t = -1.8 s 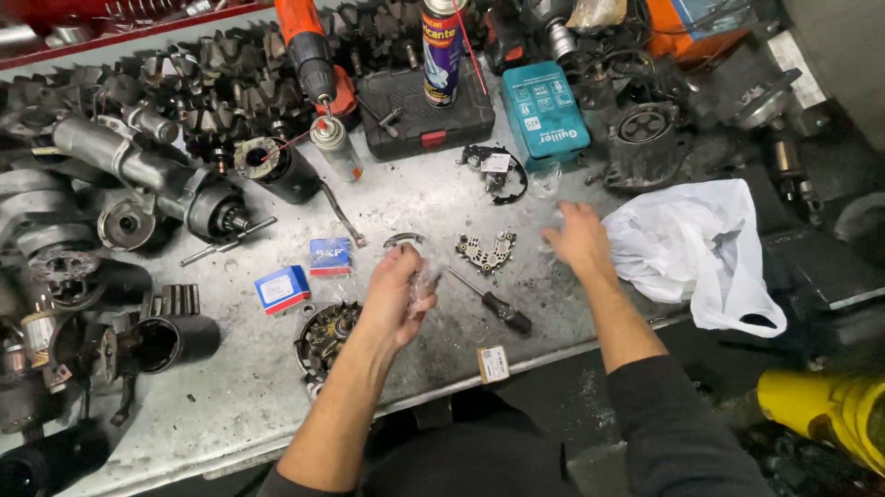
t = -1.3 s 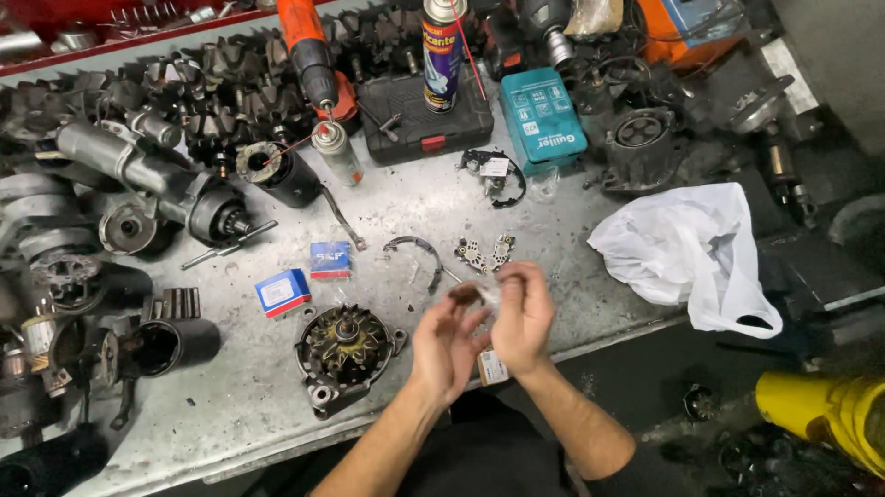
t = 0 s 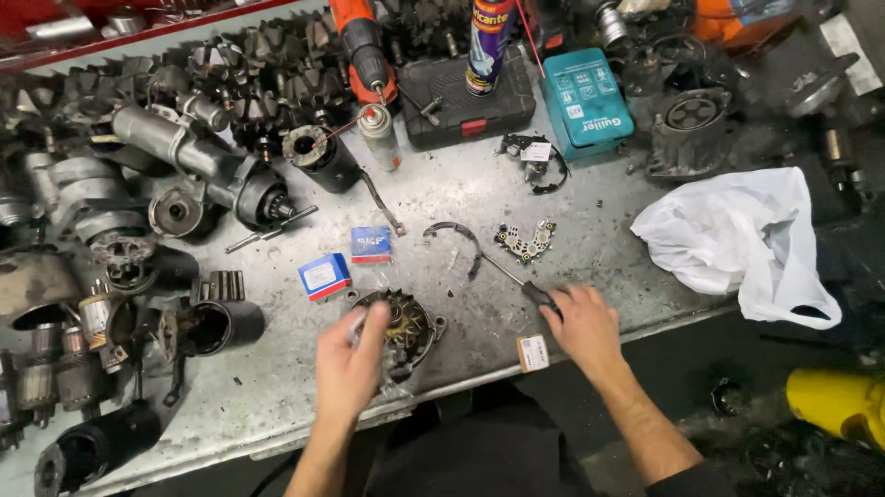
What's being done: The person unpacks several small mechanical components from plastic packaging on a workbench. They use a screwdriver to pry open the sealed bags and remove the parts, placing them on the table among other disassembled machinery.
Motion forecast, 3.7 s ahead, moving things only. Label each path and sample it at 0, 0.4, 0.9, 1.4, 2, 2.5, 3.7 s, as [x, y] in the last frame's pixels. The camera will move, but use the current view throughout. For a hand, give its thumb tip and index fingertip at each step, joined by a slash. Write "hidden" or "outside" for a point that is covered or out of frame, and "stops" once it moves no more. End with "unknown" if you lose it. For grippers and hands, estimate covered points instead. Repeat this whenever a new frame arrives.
crumpled clear plastic packaging: [368, 338] hidden hidden hidden [347, 341] [486, 303] [442, 429]
small white paper label: [535, 152] [535, 152] [535, 152] [535, 152] [535, 152] [535, 152] [525, 175]
small clear plastic bag: [589, 175] [589, 175] [607, 213] hidden hidden hidden hidden
left hand: [379, 312]/[385, 340] [395, 249]/[391, 237] [373, 263]/[374, 257] [361, 243]/[358, 237] [339, 290]/[359, 296] [428, 291]/[478, 274] [422, 412]/[439, 412]
right hand: [543, 311]/[553, 294] [589, 272]/[588, 261] [609, 217]/[607, 214] [482, 295]/[485, 289] [343, 373]/[348, 326] [471, 312]/[458, 306] [532, 162]/[535, 165]

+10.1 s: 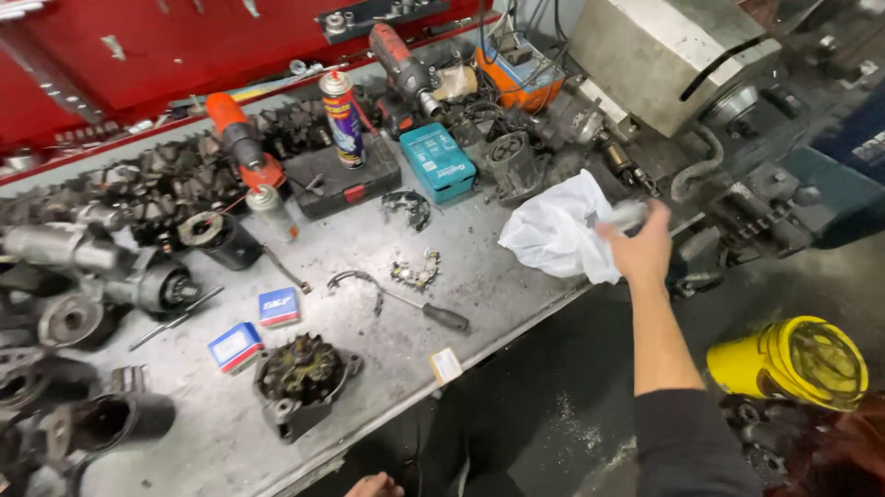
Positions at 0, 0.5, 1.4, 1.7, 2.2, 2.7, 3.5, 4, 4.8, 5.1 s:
crumpled clear plastic packaging: [622, 217] [563, 252] hidden hidden hidden hidden hidden hidden hidden hidden
curved black plastic strip: [365, 277] [365, 277] [269, 276] [242, 245] [207, 244] stops
perforated metal rectifier plate: [416, 271] [416, 271] [416, 271] [416, 271] [310, 289] [225, 253] [169, 269] stops
alternator housing with rotor: [303, 381] [303, 381] [303, 381] [303, 381] [303, 381] [303, 381] [303, 381] [270, 376] [256, 403] [255, 403]
left hand: [382, 459]/[388, 465] [404, 451]/[407, 454] outside outside outside outside [143, 470]/outside [150, 433]/[197, 455] [130, 464]/outside [134, 469]/outside
right hand: [616, 215]/[659, 202] [530, 302]/[538, 290] [264, 301]/[276, 283] [249, 257]/[261, 242] [313, 306]/[310, 279] [245, 257]/[242, 246] [326, 438]/[352, 438] [332, 449]/[355, 449] [157, 437]/[147, 397] [157, 428]/[144, 405]

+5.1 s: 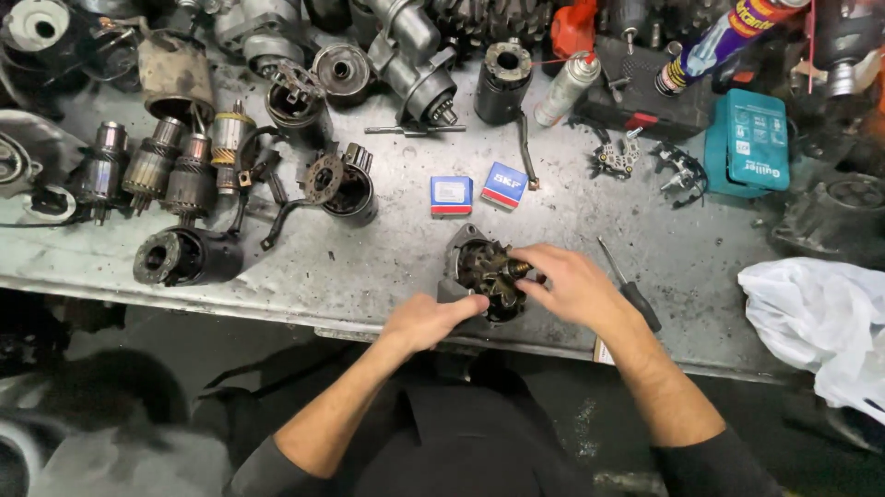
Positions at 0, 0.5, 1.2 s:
right hand: [519, 286]/[513, 256] [514, 279]/[523, 258] [520, 256]/[546, 269]

